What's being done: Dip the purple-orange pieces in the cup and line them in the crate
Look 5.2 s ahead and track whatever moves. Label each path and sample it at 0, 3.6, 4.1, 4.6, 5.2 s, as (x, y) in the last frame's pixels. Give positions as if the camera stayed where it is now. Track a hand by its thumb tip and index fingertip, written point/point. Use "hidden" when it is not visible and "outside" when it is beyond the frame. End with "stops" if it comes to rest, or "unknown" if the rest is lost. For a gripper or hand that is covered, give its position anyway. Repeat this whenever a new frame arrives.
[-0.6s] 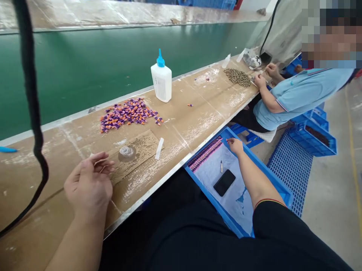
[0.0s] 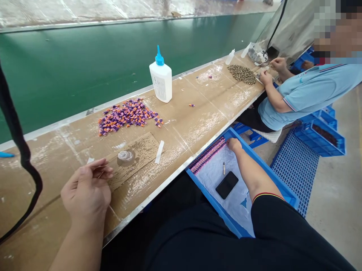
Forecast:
small pink piece: hidden hidden (69, 240) (99, 168) (94, 173)
purple-orange piece: hidden hidden (129, 139) (122, 158) (115, 163)
right hand: (223, 145)/(226, 143) (128, 130)/(123, 134) (128, 140)/(124, 144) (123, 156)/(122, 160) (117, 162)/(116, 166)

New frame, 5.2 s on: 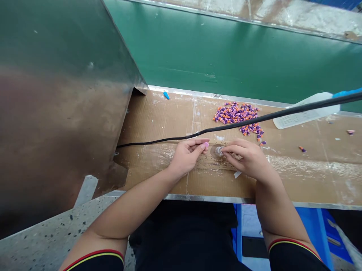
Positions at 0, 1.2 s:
small pink piece: (206, 146) (213, 150)
left hand: (212, 145)/(209, 141) (214, 153)/(216, 151)
right hand: (224, 151)/(220, 153) (214, 154)/(211, 153)

